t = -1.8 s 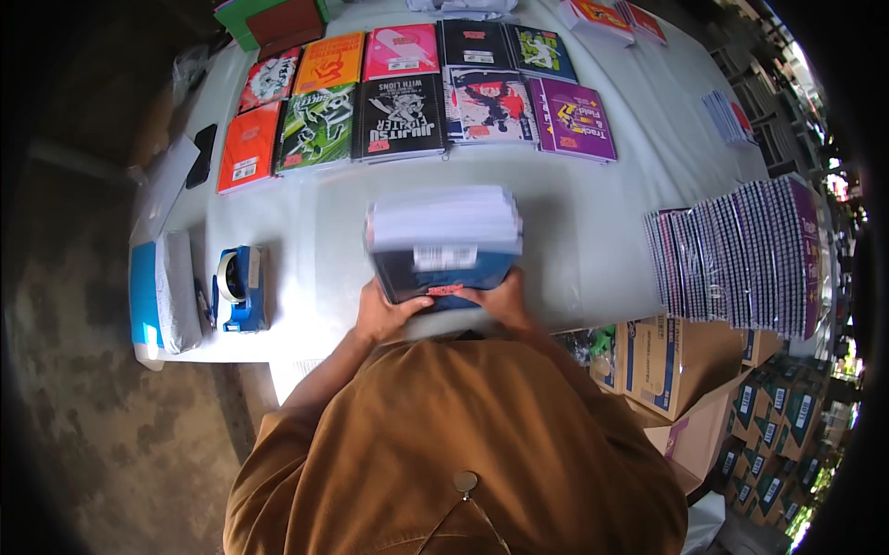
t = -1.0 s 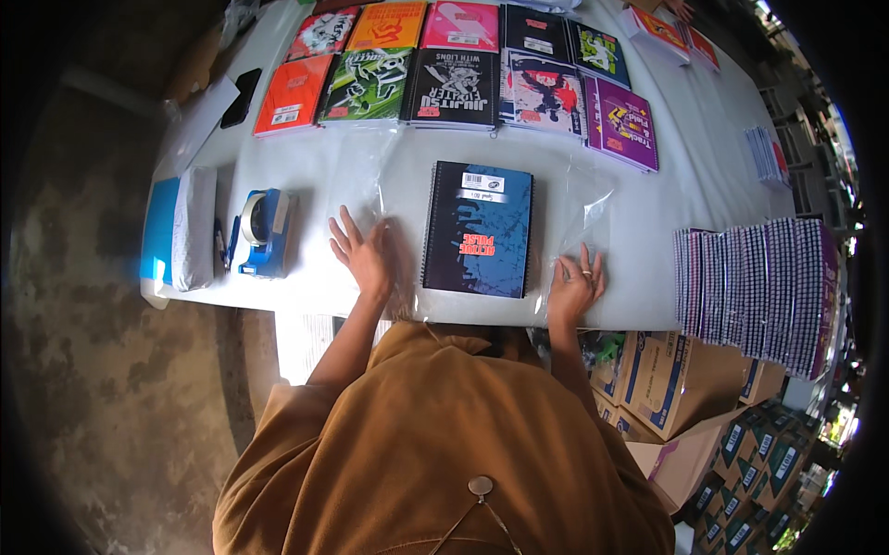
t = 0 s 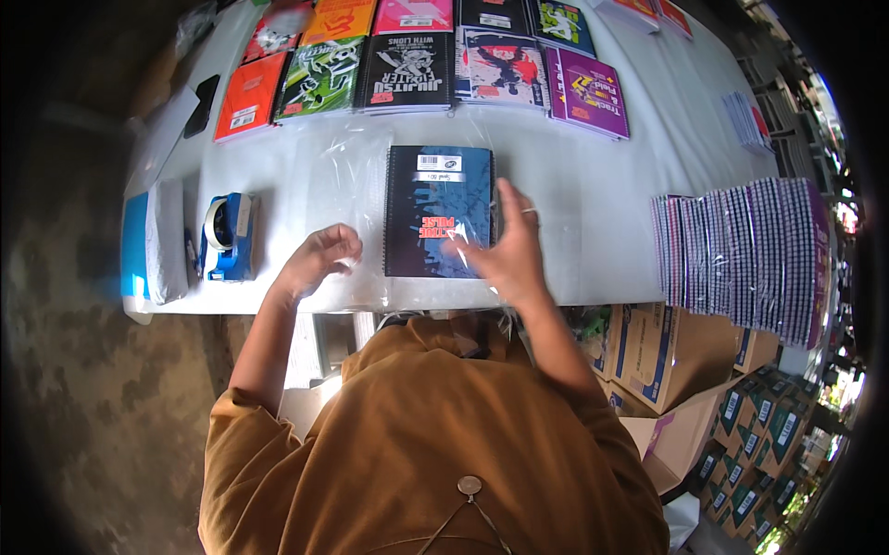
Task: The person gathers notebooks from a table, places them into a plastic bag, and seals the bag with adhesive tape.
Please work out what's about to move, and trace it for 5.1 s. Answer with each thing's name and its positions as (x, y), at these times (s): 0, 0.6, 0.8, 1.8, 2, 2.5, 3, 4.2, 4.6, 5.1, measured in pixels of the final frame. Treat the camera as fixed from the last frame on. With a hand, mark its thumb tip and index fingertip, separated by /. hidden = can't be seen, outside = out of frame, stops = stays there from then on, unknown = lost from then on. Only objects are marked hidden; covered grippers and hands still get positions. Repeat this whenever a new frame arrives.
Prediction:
clear plastic wrap: (433, 219) (470, 220) (463, 217) (465, 216) (453, 212) (445, 212) (451, 207) (445, 213) stops
left hand: (361, 241)/(362, 242) (378, 237)/(372, 247) (382, 233)/(373, 249) (405, 236)/(393, 251) (414, 230)/(397, 247) (414, 193)/(416, 156) (416, 133)/(412, 107) (469, 271)/(451, 257) (470, 298)/(464, 306) (215, 263)/(219, 260)
right hand: (462, 234)/(508, 186) (574, 218)/(579, 221) (548, 213)/(565, 196) (559, 222)/(562, 222) (523, 210)/(522, 214) (433, 218)/(441, 213) (441, 214)/(449, 211) (453, 210)/(440, 223) (449, 214)/(440, 189) (438, 227)/(434, 178)

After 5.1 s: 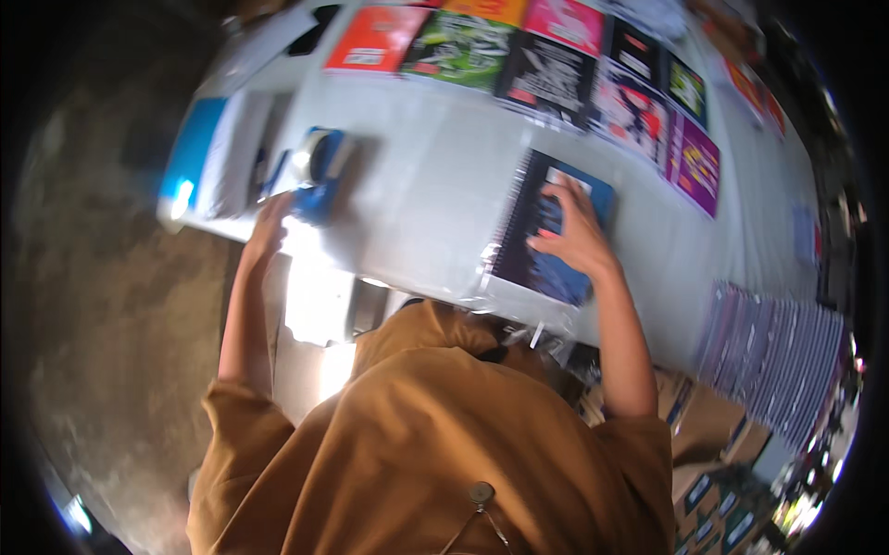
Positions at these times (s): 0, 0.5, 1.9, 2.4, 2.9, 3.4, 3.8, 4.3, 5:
stack of spiral notebooks: (553, 228) (553, 228) (572, 207) (572, 200) (572, 200) (584, 198) (577, 203) (586, 206) (569, 204)
clear plastic wrap: (550, 232) (547, 233) (561, 215) (580, 206) (574, 195) (589, 180) (591, 210) (587, 213) (564, 209)
left hand: (287, 197)/(289, 194) (271, 223)/(274, 226) (505, 120)/(509, 97) (483, 126)/(497, 101) (499, 182)/(486, 109) (576, 234)/(587, 190) (598, 147)/(577, 85) (581, 205)/(594, 194) (299, 196)/(305, 207)
right hand: (535, 241)/(547, 193) (540, 242)/(552, 180) (602, 207)/(632, 186) (534, 266)/(540, 234) (534, 270)/(523, 239) (629, 233)/(673, 211) (569, 235)/(577, 196) (593, 232)/(614, 213) (591, 228)/(584, 238)

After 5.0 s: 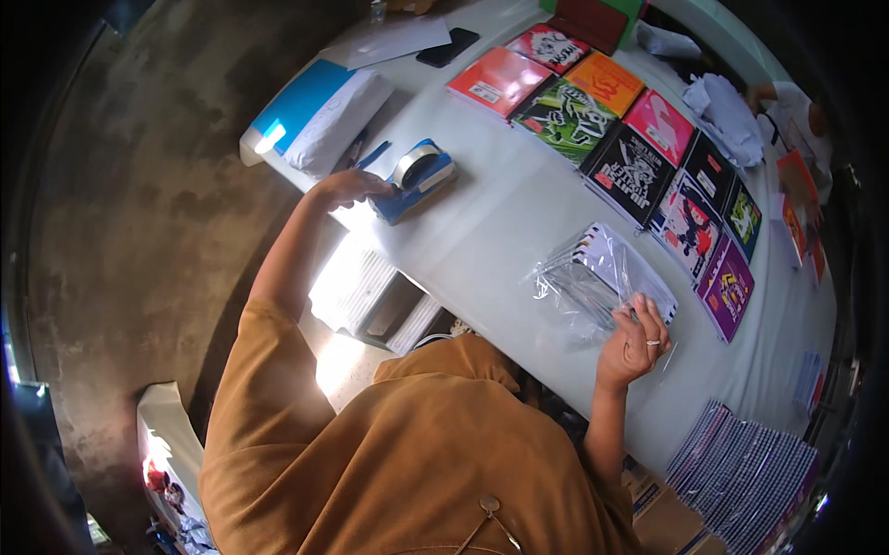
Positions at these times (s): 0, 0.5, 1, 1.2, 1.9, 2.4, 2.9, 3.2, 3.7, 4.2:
stack of spiral notebooks: (614, 282) (622, 285) (618, 282) (629, 289) (647, 288) (631, 272) (621, 262) (618, 255) (620, 259) hidden
clear plastic wrap: (608, 284) (616, 287) (603, 284) (620, 296) (652, 280) (633, 267) (628, 264) (625, 243) (626, 252) hidden
left hand: (384, 185)/(384, 197) (470, 167)/(479, 191) (568, 294)/(549, 311) (577, 342)/(571, 355) (614, 124)/(619, 60) (606, 251)/(630, 234) (650, 118)/(630, 86) (585, 232)/(591, 192) (619, 298)/(638, 257) (690, 163)/(686, 165)
right hand: (624, 309)/(616, 315) (619, 308)/(613, 315) (605, 307)/(621, 267) (588, 277)/(630, 231) (779, 296)/(774, 283) (674, 304)/(689, 297) (529, 316)/(545, 286) (600, 253)/(636, 228) (624, 292)/(655, 280) unknown

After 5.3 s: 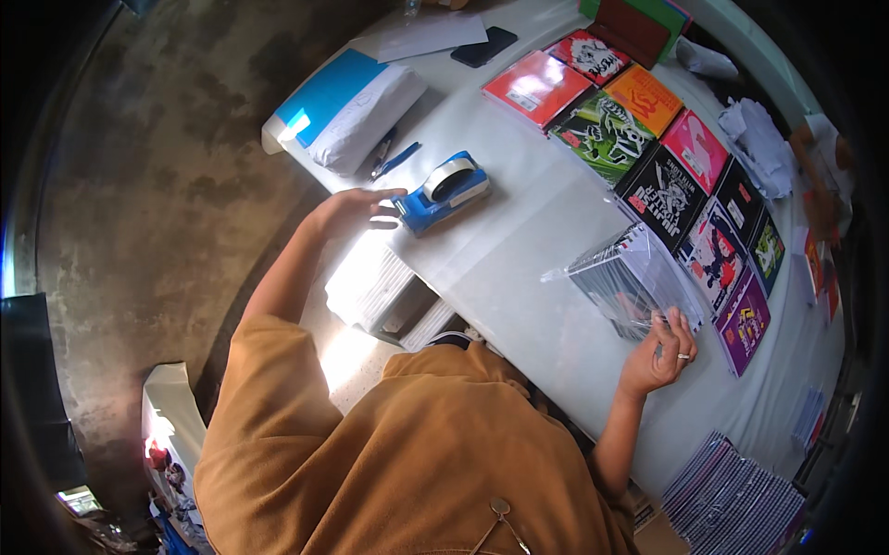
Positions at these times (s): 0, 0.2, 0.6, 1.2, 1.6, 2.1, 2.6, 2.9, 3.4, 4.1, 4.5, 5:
stack of spiral notebooks: (635, 282) (630, 281) (638, 285) (614, 265) (614, 257) (636, 409) hidden hidden hidden hidden hidden hidden
clear plastic wrap: (635, 282) (630, 281) (635, 288) (613, 269) (612, 260) (636, 409) hidden hidden hidden hidden hidden hidden
purple Track & Field notebook: (746, 322) (746, 322) (746, 322) (746, 322) (746, 322) (746, 322) (746, 322) (746, 322) (746, 322) (746, 322) (775, 296) (627, 347)
black Jiujitsu notebook: (663, 194) (663, 194) (663, 194) (663, 194) (663, 194) (663, 194) (663, 194) (663, 194) (663, 194) (663, 194) (643, 189) (588, 311)
left hand: (382, 200)/(386, 214) (359, 199)/(356, 210) (626, 316)/(602, 335) (580, 274)/(590, 201) (582, 266)/(595, 226) (613, 374)/(665, 366) unknown
right hand: (659, 315)/(655, 313) (659, 314)/(656, 313) (638, 320)/(646, 312) (757, 421)/(799, 414) unknown

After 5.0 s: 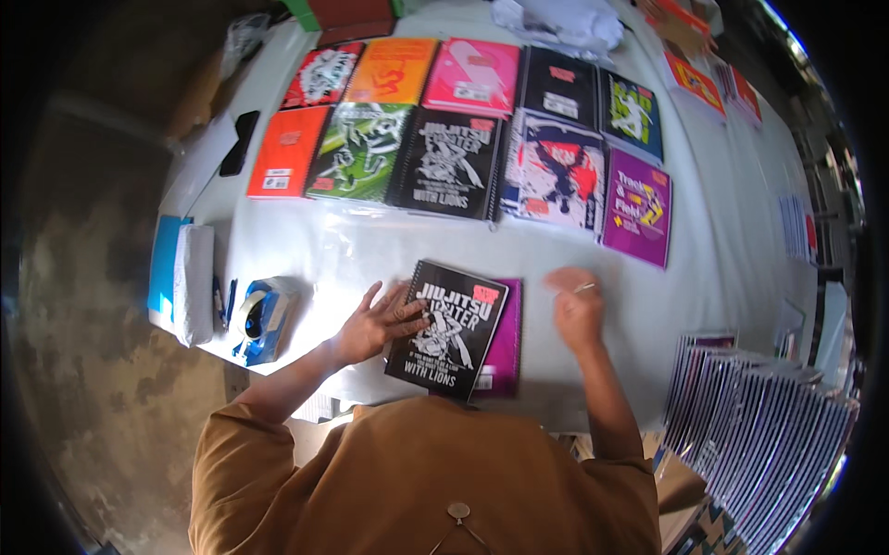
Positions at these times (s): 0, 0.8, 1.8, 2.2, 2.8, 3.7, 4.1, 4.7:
green soccer notebook: (358, 153) (457, 324) hidden hidden hidden hidden hidden hidden
white and navy karate notebook: (557, 173) (670, 238) (454, 320) (533, 397) stops
red and black notebook: (321, 76) (321, 76) (321, 76) (293, 76) (380, 67) (224, 196) (269, 433) (390, 348)
orange gymnastics notebook: (390, 71) (390, 71) (390, 71) (390, 71) (428, 49) (503, 385) stops
pink spiral notebook: (472, 76) (472, 76) (472, 76) (452, 66) (516, 79) (546, 274) (475, 301) (598, 317)
black spiral notebook: (560, 87) (560, 87) (560, 87) (560, 87) (573, 73) (571, 314) (535, 320) (462, 331)
blue badminton notebook: (632, 112) (632, 112) (632, 112) (632, 112) (629, 112) (499, 271) (538, 277) (538, 277)
left hand: (392, 322)/(423, 313) (463, 345)/(449, 297) (381, 303)/(364, 298) (342, 80)/(329, 68) (439, 78)/(412, 74) (232, 296)/(179, 282) (192, 395)/(149, 365) (362, 351)/(352, 345)
right hand: (563, 290)/(553, 277) (671, 283)/(698, 264) (501, 340)/(523, 315) (500, 93)/(524, 87) (542, 92)/(565, 93) (558, 298)/(552, 285) (508, 313)/(509, 303) (634, 353)/(633, 316)

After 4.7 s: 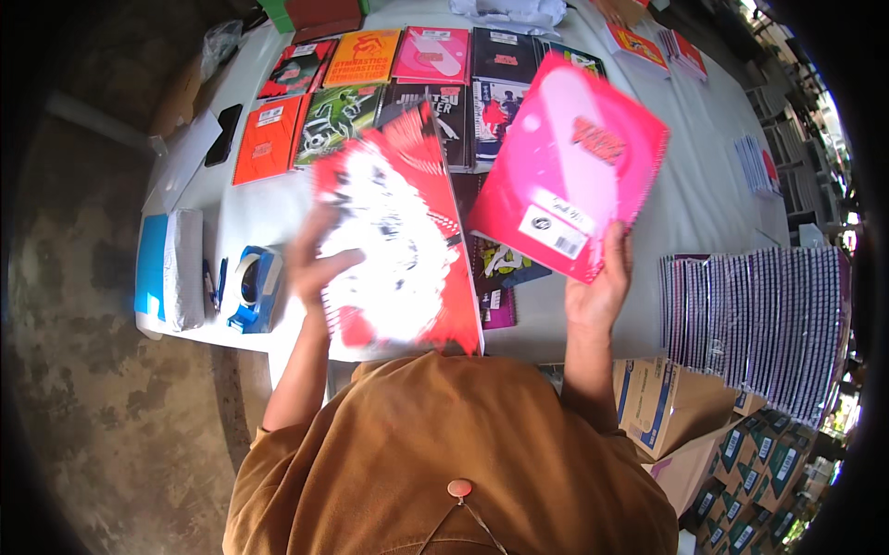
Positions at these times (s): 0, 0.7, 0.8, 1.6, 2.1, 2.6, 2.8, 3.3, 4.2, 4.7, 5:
red and black notebook: (396, 236) (389, 223) (389, 223) (389, 223) (389, 223) (389, 223) (389, 223) (389, 223) (389, 223) (389, 223) (389, 213)
pink spiral notebook: (569, 166) (431, 257) (435, 254) (432, 256) (432, 256) (432, 256) (432, 256) (432, 256) (432, 256) (432, 256) (413, 338)
black spiral notebook: (465, 194) (465, 194) (465, 194) (554, 289) (597, 339) (584, 378) (574, 394) (543, 398) (483, 341) (405, 269) (380, 278)
blue badminton notebook: (506, 259) (511, 218) (512, 215) (563, 267) (606, 295) (591, 314) (578, 331) (552, 339) (559, 318) (544, 211) (441, 268)
left hand: (364, 271)/(356, 258) (416, 257)/(386, 224) (439, 257)/(427, 218) (523, 275)/(541, 244) (569, 321)/(574, 280) (558, 345)/(555, 310) (549, 353)/(544, 321) (532, 361)/(519, 329) (477, 305)/(467, 273) (363, 227)/(339, 223) (363, 230)/(371, 237)
right hand: (613, 226)/(603, 199) (494, 291)/(487, 256) (497, 284)/(486, 261) (568, 286)/(582, 277) (598, 318)/(616, 309) (593, 333)/(598, 300) (587, 341)/(591, 311) (553, 348)/(557, 332) (598, 285)/(613, 266) (659, 272)/(656, 261) (493, 298)/(521, 265)

